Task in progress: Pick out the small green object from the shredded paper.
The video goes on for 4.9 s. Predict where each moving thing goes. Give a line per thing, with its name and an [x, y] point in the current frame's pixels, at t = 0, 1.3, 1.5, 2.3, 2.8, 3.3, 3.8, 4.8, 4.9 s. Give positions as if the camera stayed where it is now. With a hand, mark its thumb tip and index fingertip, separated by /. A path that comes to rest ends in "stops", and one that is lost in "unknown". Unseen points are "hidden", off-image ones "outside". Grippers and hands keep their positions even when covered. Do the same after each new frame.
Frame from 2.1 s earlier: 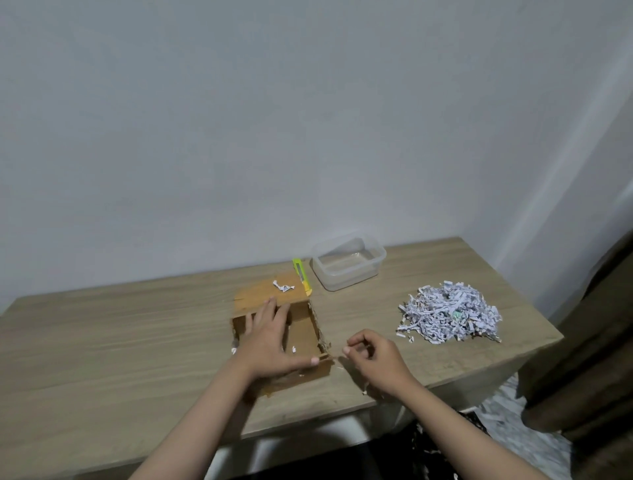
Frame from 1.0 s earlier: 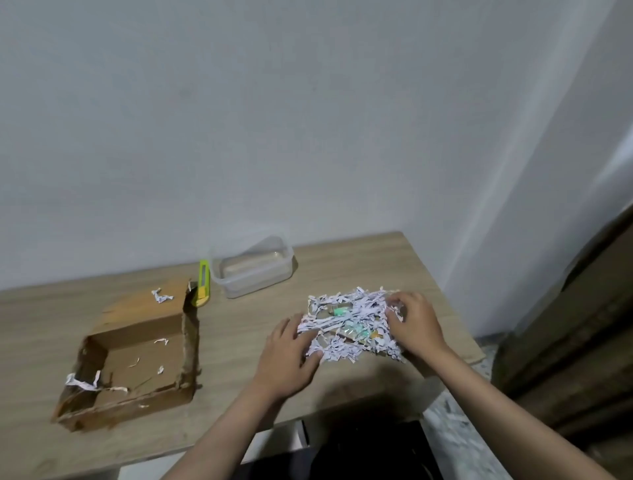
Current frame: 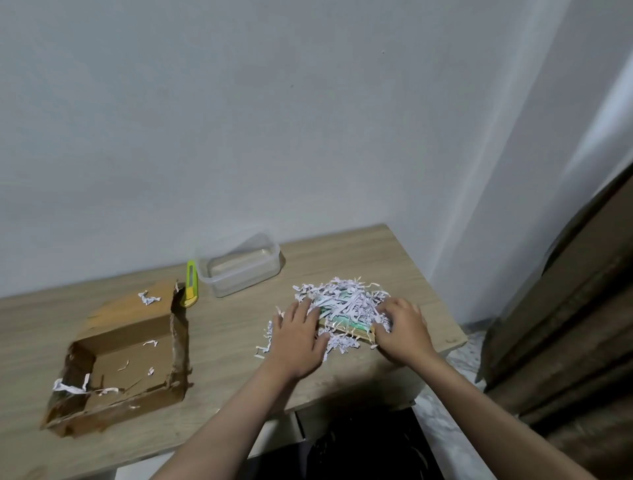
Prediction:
pile of white shredded paper: [339, 312] [335, 317] [335, 317] [335, 317] [335, 317] [329, 321] [325, 323] [338, 323] [338, 323]
small green cylinders on cardboard strip: [346, 327] [353, 304] [360, 299] [380, 262] [374, 259] [368, 258] stops
larger bundle of green cylinders on cardboard strip: [323, 304] [323, 304] [323, 304] [323, 304] [323, 304] [323, 304] [323, 304] [319, 296] [319, 289]
left hand: [327, 331]/[318, 304] [315, 353]/[304, 322] [315, 352]/[304, 322] [317, 350]/[304, 323] [318, 351]/[304, 322] [318, 353]/[304, 321] [324, 359]/[305, 316] [320, 352]/[299, 316] [320, 352]/[299, 315]
right hand: [375, 323]/[375, 312] [366, 295]/[361, 281] [380, 288]/[381, 275] [395, 276]/[404, 270] [391, 273]/[391, 269] [358, 315]/[348, 307] [360, 314]/[352, 307] [314, 301]/[313, 295] [312, 291]/[312, 284]

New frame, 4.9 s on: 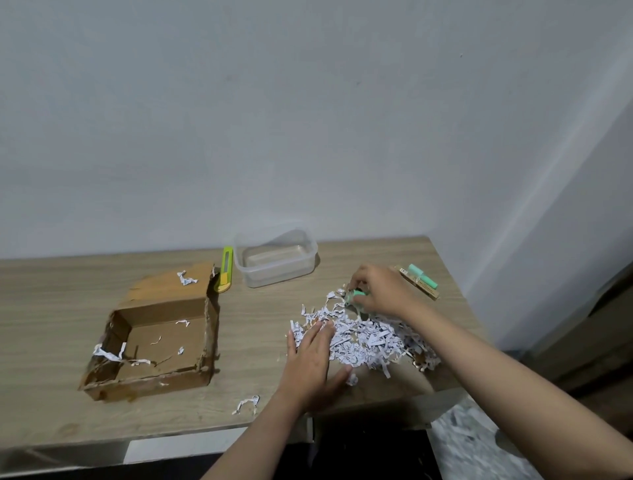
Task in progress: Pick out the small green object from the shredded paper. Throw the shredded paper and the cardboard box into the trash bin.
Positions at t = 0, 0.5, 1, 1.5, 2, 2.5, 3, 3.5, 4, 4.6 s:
pile of white shredded paper: [362, 339] [362, 339] [362, 339] [362, 339] [362, 339] [362, 339] [372, 331] [356, 328] [346, 330] [352, 333]
larger bundle of green cylinders on cardboard strip: [357, 296] [360, 267] [402, 265] [444, 269] [434, 263] [432, 275] stops
left hand: [349, 361]/[332, 319] [350, 362]/[333, 319] [350, 363]/[333, 320] [351, 361]/[334, 320] [350, 359]/[334, 319] [350, 360]/[334, 320] [337, 354]/[317, 318] [340, 332]/[317, 306] [320, 353]/[290, 331] [302, 332]/[284, 315]
right hand: [349, 296]/[349, 289] [378, 265]/[381, 263] [418, 268]/[423, 247] [450, 280]/[463, 268] [438, 274]/[450, 270] [430, 292]/[446, 293] [429, 325]/[437, 312] [374, 321]/[385, 300] [376, 310]/[382, 296] [381, 290]/[384, 276]

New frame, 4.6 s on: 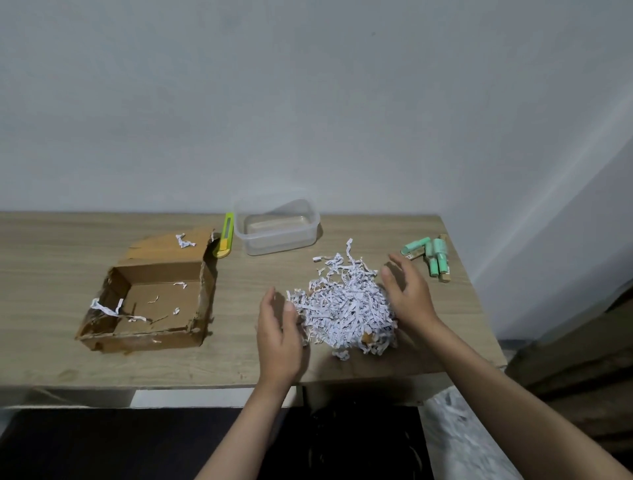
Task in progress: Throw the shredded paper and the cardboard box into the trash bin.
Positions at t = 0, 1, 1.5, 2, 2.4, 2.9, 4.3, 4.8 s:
pile of white shredded paper: [345, 308] [350, 308] [346, 310] [333, 306] [338, 310] [340, 313] [404, 362] [390, 469]
left hand: [292, 303]/[278, 285] [315, 290]/[291, 270] [350, 266]/[342, 254] [322, 277]/[316, 262] [307, 315]/[284, 294] [310, 318]/[285, 292] [384, 343]/[399, 334] [378, 461]/[389, 477]
right hand: [380, 267]/[386, 253] [365, 274]/[364, 255] [344, 356]/[378, 276] [337, 332]/[355, 257] [310, 253]/[309, 254] [343, 272]/[340, 263] [405, 363]/[405, 344] outside/[381, 472]

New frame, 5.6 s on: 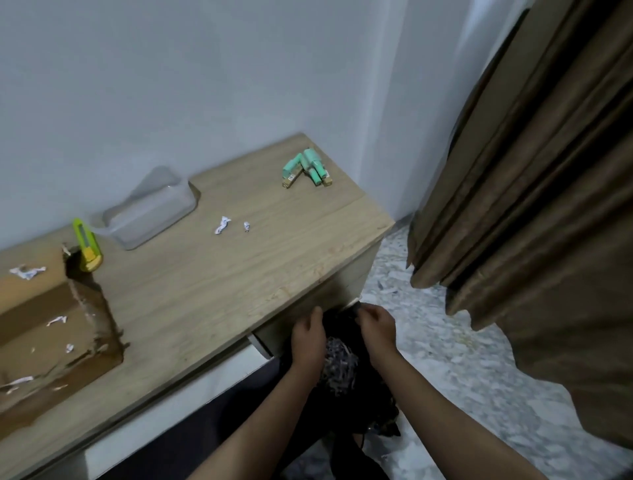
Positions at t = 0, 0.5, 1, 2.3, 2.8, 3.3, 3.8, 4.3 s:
cardboard box: [47, 344] [47, 344] [47, 344] [47, 344] [35, 347] [53, 337] [52, 348] [213, 331]
left hand: [318, 306]/[324, 314] [214, 273]/[187, 269] [209, 273]/[174, 266] [176, 363]/[174, 342] outside outside outside [167, 364]/[145, 330]
right hand: [359, 309]/[355, 308] [254, 242]/[252, 222] [229, 235]/[216, 234] [309, 317]/[304, 313] [69, 298]/[71, 281] [34, 252]/[9, 270] [47, 323]/[67, 278] [236, 309]/[246, 263]

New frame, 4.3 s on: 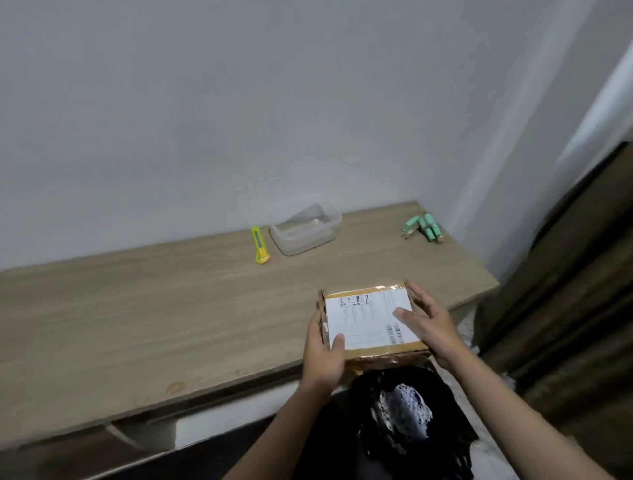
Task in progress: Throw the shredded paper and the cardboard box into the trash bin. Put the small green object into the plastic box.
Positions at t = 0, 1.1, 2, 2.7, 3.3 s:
cardboard box: [372, 325] [433, 409] hidden hidden hidden
small green cylinders on cardboard strip: [410, 226] [410, 226] [415, 225] [361, 199] [303, 225]
larger bundle of green cylinders on cardboard strip: [430, 228] [430, 228] [433, 220] [369, 197] [309, 222]
left hand: [338, 338]/[328, 309] [424, 365]/[412, 342] [310, 224]/[276, 224] [309, 222]/[275, 214] [310, 223]/[275, 213]
right hand: [395, 312]/[403, 282] [479, 386]/[491, 377] [400, 222]/[423, 210] [360, 203]/[359, 186] [308, 229]/[295, 213]

